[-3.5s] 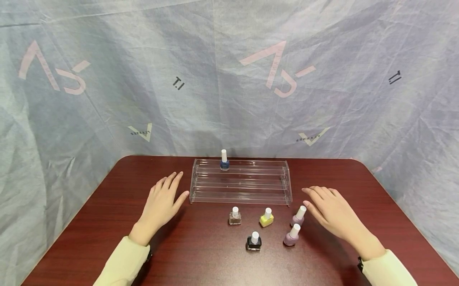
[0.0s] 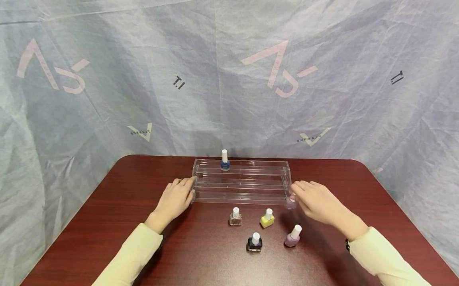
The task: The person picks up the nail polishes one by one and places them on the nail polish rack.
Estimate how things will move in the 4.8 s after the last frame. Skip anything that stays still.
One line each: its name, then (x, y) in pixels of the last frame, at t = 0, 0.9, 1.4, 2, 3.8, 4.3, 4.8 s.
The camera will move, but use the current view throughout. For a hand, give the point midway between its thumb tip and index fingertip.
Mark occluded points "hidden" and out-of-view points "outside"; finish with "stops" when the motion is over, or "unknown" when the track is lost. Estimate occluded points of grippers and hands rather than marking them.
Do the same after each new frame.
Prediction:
pale lilac nail polish bottle: (291, 200) (281, 187) (275, 180) (269, 171) (259, 160) (258, 163) (257, 164)
right hand: (297, 196) (284, 182) (277, 174) (271, 166) (259, 154) stops

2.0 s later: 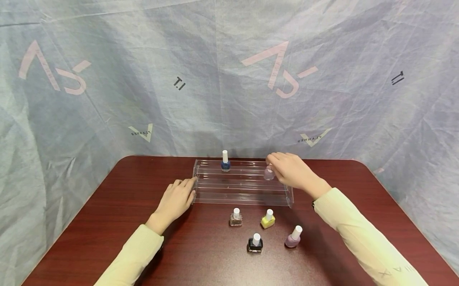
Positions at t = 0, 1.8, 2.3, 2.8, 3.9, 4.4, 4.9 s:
pale lilac nail polish bottle: (270, 172) (259, 160) stops
right hand: (272, 166) (260, 155) (260, 158) (258, 158) (255, 156) (255, 154) (259, 152)

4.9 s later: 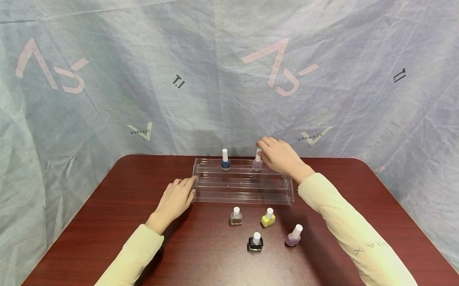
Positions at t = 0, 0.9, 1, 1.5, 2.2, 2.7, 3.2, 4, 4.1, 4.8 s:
right hand: (259, 151) (264, 167) (264, 170) (261, 184) (263, 203) (267, 212) (268, 215) (268, 217) (268, 217) (264, 213)

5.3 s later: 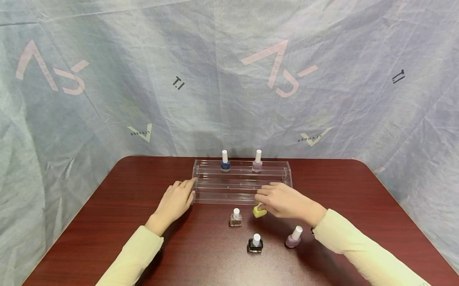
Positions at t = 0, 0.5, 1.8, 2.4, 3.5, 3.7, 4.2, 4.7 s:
yellow nail polish bottle: (260, 210) (257, 200) (242, 181) (236, 175) (227, 177) (226, 178) stops
right hand: (261, 206) (257, 197) (241, 178) (234, 171) (224, 172) (223, 173) stops

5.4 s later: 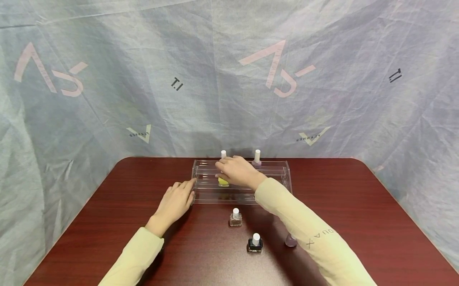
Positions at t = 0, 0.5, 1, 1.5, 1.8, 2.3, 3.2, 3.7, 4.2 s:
right hand: (220, 174) (221, 172) (227, 172) (236, 179) (243, 184) (256, 191) (273, 201) (281, 208) (285, 217)

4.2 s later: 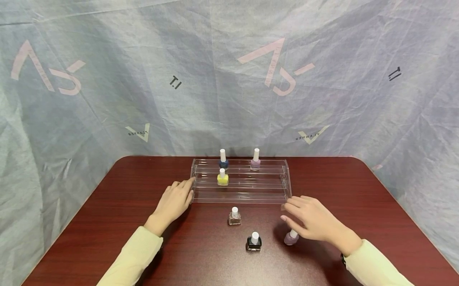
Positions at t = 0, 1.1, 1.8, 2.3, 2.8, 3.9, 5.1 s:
mauve purple nail polish bottle: (291, 237) (291, 237) (290, 237) (290, 237) (289, 235) (277, 215) (267, 188)
right hand: (284, 216) (289, 230) (292, 234) (291, 234) (290, 232) (279, 211) (268, 182)

